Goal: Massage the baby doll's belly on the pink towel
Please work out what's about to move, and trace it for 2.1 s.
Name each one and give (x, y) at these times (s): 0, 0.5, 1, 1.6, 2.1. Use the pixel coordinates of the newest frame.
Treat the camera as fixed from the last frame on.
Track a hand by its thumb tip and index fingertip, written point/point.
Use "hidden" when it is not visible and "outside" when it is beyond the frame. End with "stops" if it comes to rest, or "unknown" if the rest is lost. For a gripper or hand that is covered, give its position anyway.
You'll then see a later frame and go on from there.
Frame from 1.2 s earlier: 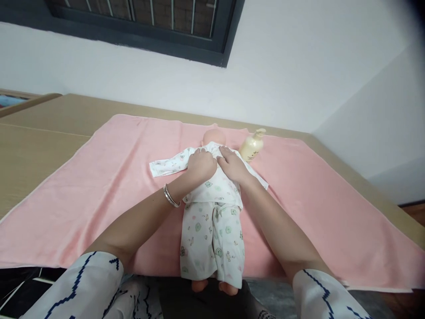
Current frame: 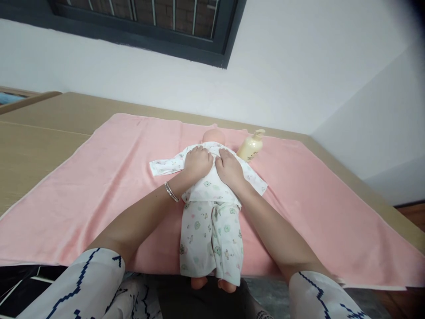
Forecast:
baby doll in white patterned pajamas: (211, 198) (211, 199) (214, 198) (223, 199) (223, 199)
left hand: (208, 153)/(207, 155) (213, 155)/(212, 155) (209, 152)/(210, 147) (208, 124)/(215, 125) (248, 117)/(251, 124)
right hand: (218, 156)/(217, 149) (218, 156)/(217, 147) (224, 152)/(221, 145) (209, 166)/(207, 157) (259, 140)/(264, 124)

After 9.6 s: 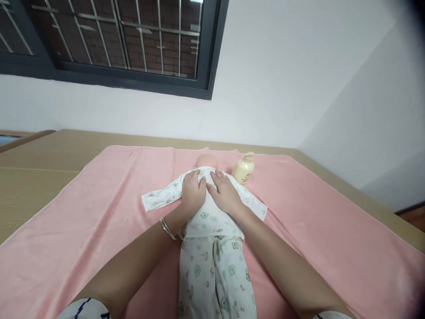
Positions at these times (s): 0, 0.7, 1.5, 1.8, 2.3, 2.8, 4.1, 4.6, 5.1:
left hand: (202, 177)/(201, 170) (203, 180)/(204, 173) (200, 180)/(203, 173) (199, 179)/(203, 173) (200, 180)/(203, 174) (201, 180)/(203, 173) (214, 198)/(211, 181) (232, 145)/(241, 149) (216, 163)/(223, 167)
right hand: (208, 183)/(211, 171) (213, 180)/(208, 175) (211, 183)/(211, 173) (207, 190)/(202, 178) (206, 194)/(206, 179) (206, 191)/(204, 174) (245, 174)/(236, 157) (252, 164)/(245, 151) (245, 163)/(245, 154)

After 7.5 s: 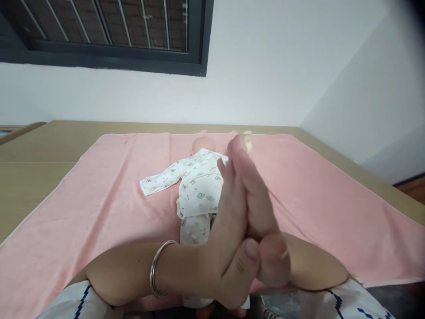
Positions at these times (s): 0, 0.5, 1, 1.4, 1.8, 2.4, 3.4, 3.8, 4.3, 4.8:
right hand: (269, 238)/(247, 153) (208, 240)/(207, 172) (204, 173)/(196, 156) (204, 163)/(201, 154) (200, 168)/(196, 158) (206, 164)/(202, 155) (206, 167)/(208, 157) (207, 175)/(199, 158) (211, 164)/(206, 159) (211, 161)/(212, 153)

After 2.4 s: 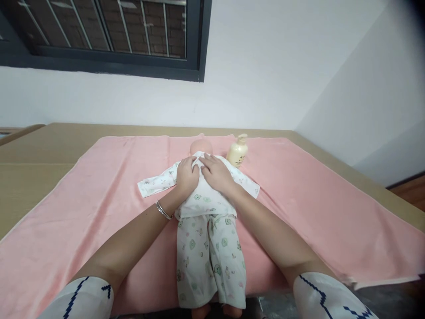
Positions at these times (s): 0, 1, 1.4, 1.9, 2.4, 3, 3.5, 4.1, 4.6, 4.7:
left hand: (195, 164)/(198, 157) (199, 163)/(200, 157) (200, 168)/(200, 160) (197, 162)/(197, 156) (205, 170)/(197, 159) (202, 167)/(195, 158) (196, 161)/(194, 155) stops
right hand: (204, 166)/(200, 157) (203, 169)/(206, 159) (204, 176)/(197, 160) (208, 165)/(204, 160) (208, 162)/(210, 155) (208, 164)/(206, 163) (198, 173)/(197, 164) (202, 172)/(199, 160) (207, 165)/(205, 156) (203, 169)/(202, 159)

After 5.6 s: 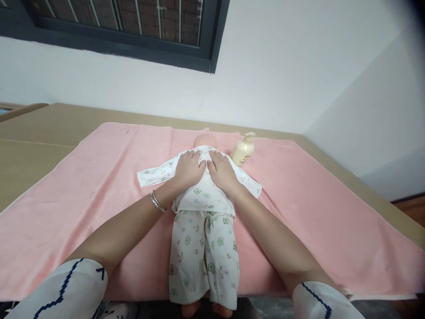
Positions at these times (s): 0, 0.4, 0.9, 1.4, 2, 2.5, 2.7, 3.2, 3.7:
left hand: (203, 160)/(200, 152) (202, 160)/(201, 152) (202, 160)/(200, 152) (200, 162)/(200, 166) (199, 157)/(198, 163) (202, 161)/(199, 164) (200, 161)/(199, 163) (201, 158)/(199, 159) (200, 157)/(200, 153)
right hand: (209, 160)/(209, 152) (209, 160)/(209, 152) (208, 163)/(209, 154) (208, 166)/(207, 163) (205, 167)/(207, 159) (209, 163)/(209, 158) (207, 167)/(206, 158) (207, 167)/(207, 158) (213, 158)/(210, 149)

